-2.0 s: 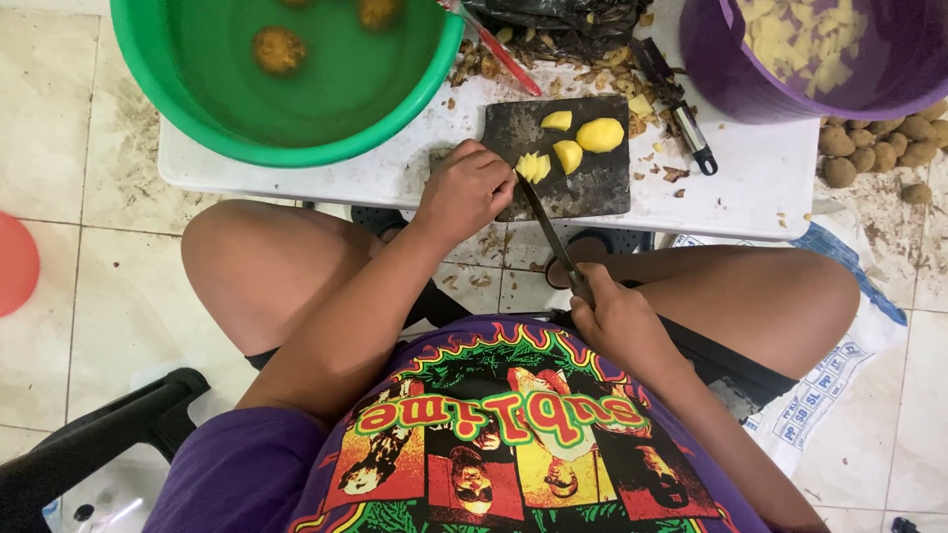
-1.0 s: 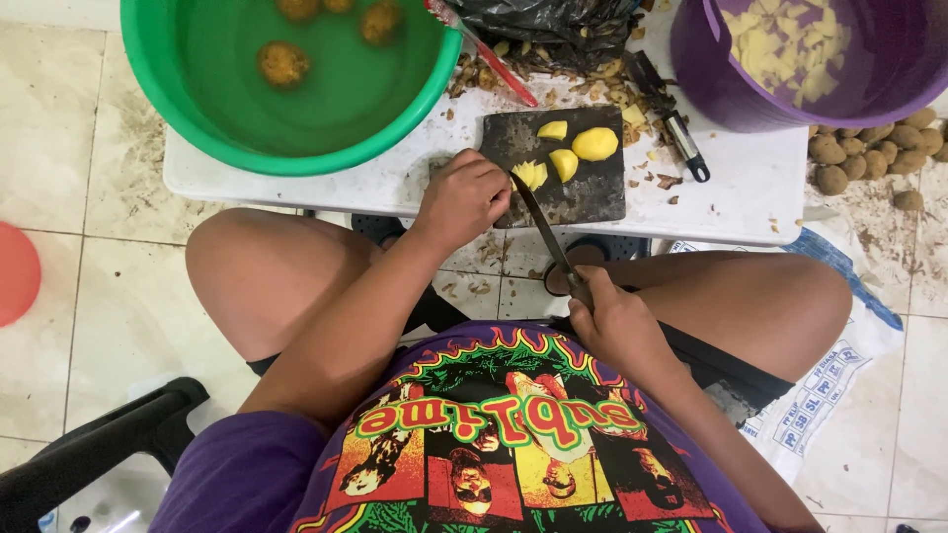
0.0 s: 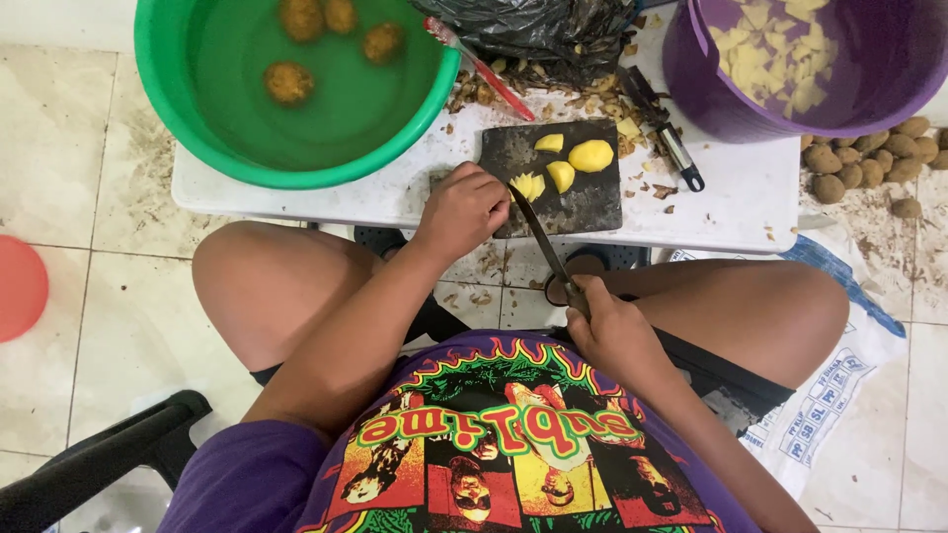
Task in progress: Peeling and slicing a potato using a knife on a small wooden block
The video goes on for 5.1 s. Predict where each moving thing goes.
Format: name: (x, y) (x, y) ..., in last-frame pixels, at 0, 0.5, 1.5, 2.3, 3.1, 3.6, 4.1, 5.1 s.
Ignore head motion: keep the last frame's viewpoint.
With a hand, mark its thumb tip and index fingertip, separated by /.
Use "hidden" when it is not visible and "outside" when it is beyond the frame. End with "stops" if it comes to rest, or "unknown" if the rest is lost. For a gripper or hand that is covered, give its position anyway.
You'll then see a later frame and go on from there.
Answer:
kitchen knife: (551, 258) (552, 261) (553, 257) (550, 260) (558, 259) (576, 253) (586, 253) (566, 250)
left hand: (507, 190)/(500, 206) (507, 190)/(498, 205) (505, 189)/(499, 205) (504, 189)/(497, 205) (498, 195)/(504, 179) (514, 204)/(525, 193) (511, 189)/(513, 189) (498, 204)/(499, 188)
right hand: (571, 313)/(576, 285) (572, 314)/(576, 287) (570, 313)/(573, 283) (568, 316)/(573, 288) (583, 320)/(587, 287) (604, 312)/(603, 272) (605, 312)/(610, 271) (579, 294)/(576, 272)

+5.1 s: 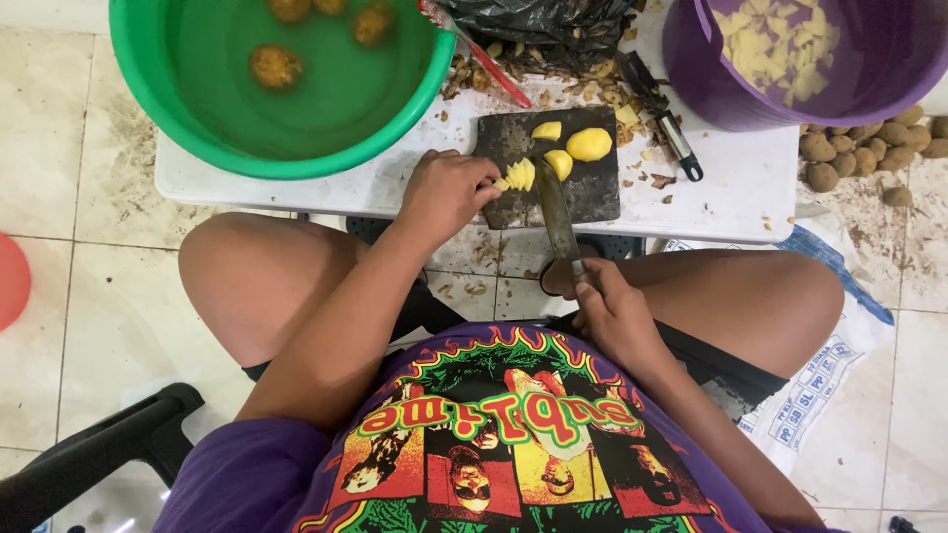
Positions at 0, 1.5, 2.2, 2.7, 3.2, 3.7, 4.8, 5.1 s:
kitchen knife: (564, 241) (546, 241) (546, 240) (565, 233) (834, 85) (791, 102) (593, 186) (555, 220)
bunch of thin potato slices: (517, 176) (514, 177) (516, 176) (540, 155) (808, 8) hidden hidden hidden
small peeled potato wedge: (548, 130) (548, 130) (548, 130) (548, 130) (548, 130) (548, 130) (520, 153) (518, 166)
left hand: (495, 194)/(496, 178) (501, 192)/(503, 161) (503, 182)/(502, 173) (488, 163)/(493, 152) (494, 173)/(500, 161) (499, 179)/(505, 168) (517, 165)/(519, 150) (511, 176)/(511, 164)
right hand: (578, 286)/(575, 264) (570, 276)/(562, 257) (575, 275)/(557, 255) (599, 269)/(579, 251) (823, 150)/(840, 120) (776, 168)/(799, 134) (597, 241)/(613, 209) (566, 274)/(575, 246)

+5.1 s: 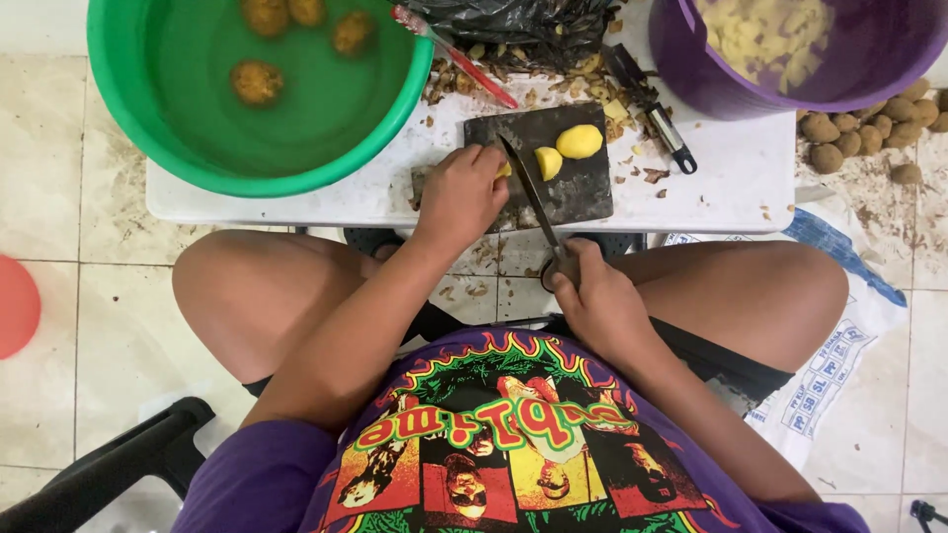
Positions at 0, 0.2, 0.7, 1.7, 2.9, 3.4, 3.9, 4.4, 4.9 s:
kitchen knife: (545, 222) (553, 230) (557, 238) (555, 232) (553, 232) (565, 237) (558, 236) stops
right hand: (559, 276)/(567, 247) (570, 292)/(579, 258) (581, 296)/(584, 267) (578, 289)/(581, 264) (574, 284)/(577, 261) (590, 299)/(596, 275) (583, 295)/(588, 272) stops

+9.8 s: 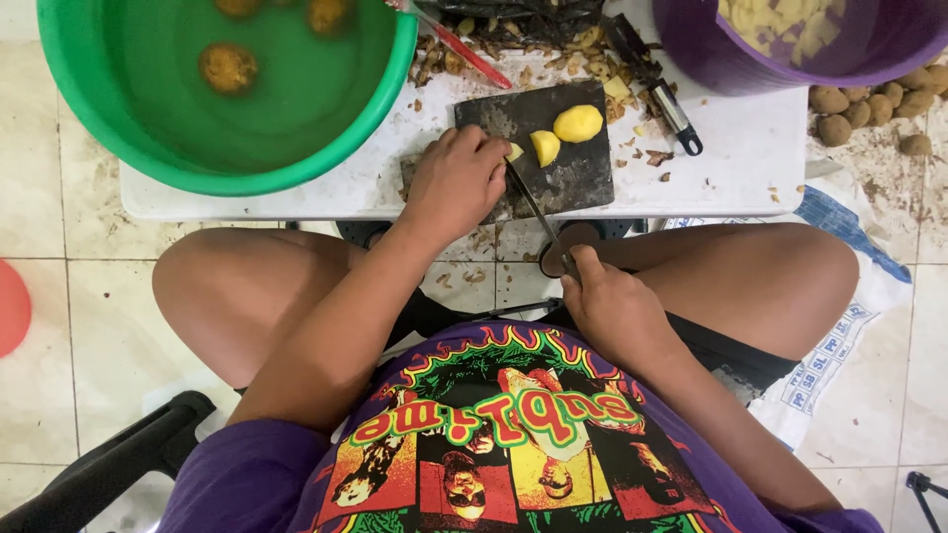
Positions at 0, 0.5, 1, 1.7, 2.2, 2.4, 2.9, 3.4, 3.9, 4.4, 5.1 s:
kitchen knife: (544, 222) (560, 235) (558, 231) (554, 233) (548, 229) (548, 231) (546, 229) (539, 221) (547, 230) (566, 245) (554, 234)
right hand: (567, 284)/(576, 261) (587, 299)/(597, 278) (581, 294)/(587, 269) (578, 296)/(585, 272) (573, 290)/(577, 266) (573, 292)/(580, 271) (568, 289)/(575, 264) (557, 277)/(565, 255) (571, 292)/(580, 269) (590, 306)/(599, 282) (577, 294)/(585, 272)

